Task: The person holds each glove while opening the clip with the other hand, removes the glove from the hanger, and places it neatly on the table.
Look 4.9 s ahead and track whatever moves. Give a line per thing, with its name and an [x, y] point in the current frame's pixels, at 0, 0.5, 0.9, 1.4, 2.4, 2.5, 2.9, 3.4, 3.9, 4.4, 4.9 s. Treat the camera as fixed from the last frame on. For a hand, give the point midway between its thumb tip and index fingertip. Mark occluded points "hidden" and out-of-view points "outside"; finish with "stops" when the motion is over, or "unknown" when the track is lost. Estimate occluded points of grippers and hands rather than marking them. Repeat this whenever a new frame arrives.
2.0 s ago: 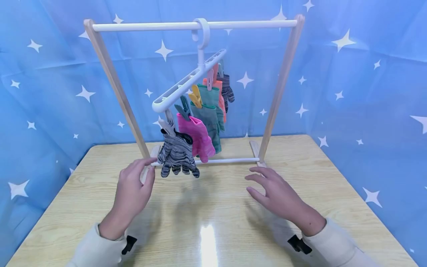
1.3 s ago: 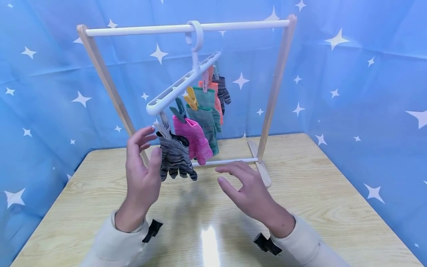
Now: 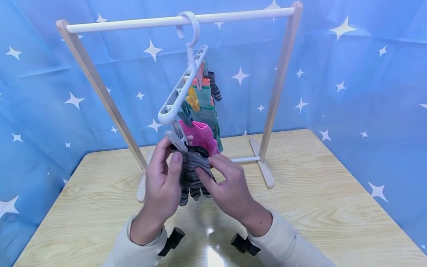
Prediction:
gray and black striped glove: [193, 173] [190, 177] [188, 179] [184, 181] [188, 183] [188, 184] [188, 182] [188, 182] stops
gray clothes clip: [177, 139] [180, 141] [180, 143] [178, 145] [180, 145] [179, 145] [177, 142] [171, 141] stops
left hand: [185, 142] [179, 137] [180, 134] [182, 134] [183, 134] [182, 134] [179, 131] [173, 130] stops
right hand: [201, 171] [197, 173] [191, 171] [189, 173] [193, 163] [193, 163] [193, 162] [193, 167] [193, 168] [193, 171] [193, 172]

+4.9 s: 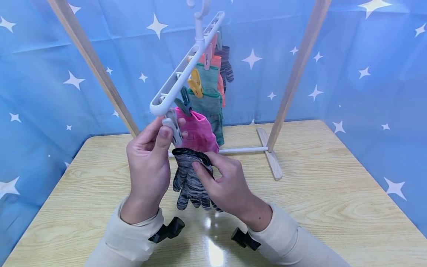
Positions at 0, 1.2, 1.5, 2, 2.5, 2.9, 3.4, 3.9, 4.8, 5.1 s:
gray and black striped glove: [192, 178] [199, 182] [207, 184] [214, 183] [212, 184] [210, 185] [210, 185] [214, 186] [246, 180] [259, 176]
gray clothes clip: [173, 130] [165, 124] [162, 116] [166, 114] stops
left hand: [175, 118] [168, 116] [163, 118] [133, 114] [125, 109] [144, 128] [153, 159] stops
right hand: [199, 165] [206, 169] [213, 169] [220, 168] [217, 169] [215, 170] [215, 170] [218, 172] [257, 168] [265, 160]

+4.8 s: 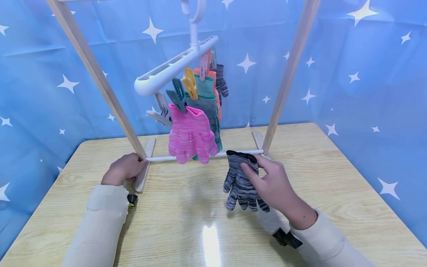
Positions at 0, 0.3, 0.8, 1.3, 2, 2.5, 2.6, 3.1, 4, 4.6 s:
gray and black striped glove: [242, 182] [248, 176] [268, 171] [281, 161] [284, 155] [281, 154] [280, 153] [281, 154] [280, 153] [285, 158]
right hand: [252, 170] [260, 162] [293, 158] [298, 138] [295, 138] [293, 141] [293, 142] [292, 145] [294, 146] [298, 139]

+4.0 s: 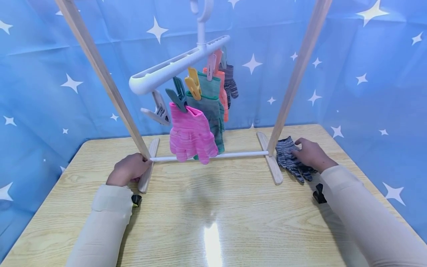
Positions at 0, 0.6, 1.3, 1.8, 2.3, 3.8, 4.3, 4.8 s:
pink glove: [192, 134] [192, 134] [192, 134] [192, 134] [192, 134] [197, 137] stops
left hand: [154, 165] [154, 165] [155, 165] [155, 164] [155, 165] [155, 165] [159, 162] [176, 109]
right hand: [300, 148] [304, 141] [281, 134] [255, 140] [229, 135] [211, 143] stops

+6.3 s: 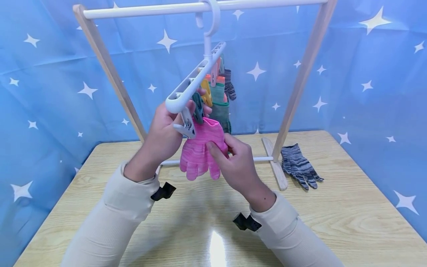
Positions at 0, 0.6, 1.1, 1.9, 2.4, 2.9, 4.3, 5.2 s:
dark teal clothes clip: [198, 108] [198, 108] [198, 109] [191, 108] [193, 106] [194, 105] [187, 97] [187, 97]
left hand: [204, 93] [204, 92] [204, 95] [196, 87] [200, 92] [200, 92] [142, 112] [136, 122]
right hand: [213, 145] [213, 146] [211, 146] [211, 153] stops

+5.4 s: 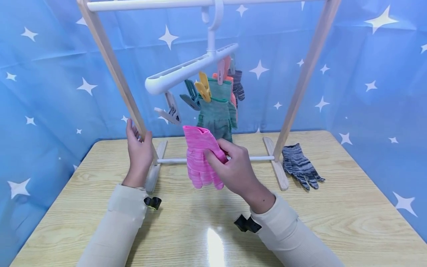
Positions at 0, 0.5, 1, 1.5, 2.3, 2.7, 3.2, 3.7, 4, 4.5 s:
pink glove: [204, 156] [217, 170] [237, 177] [254, 180] [258, 186] [260, 188] [261, 186] [261, 183] [262, 182] [264, 188]
left hand: [143, 123] [152, 129] stops
right hand: [214, 156] [227, 168] [250, 174] [263, 175] [267, 177] [272, 179] [273, 180] [266, 170] [268, 164] [267, 173]

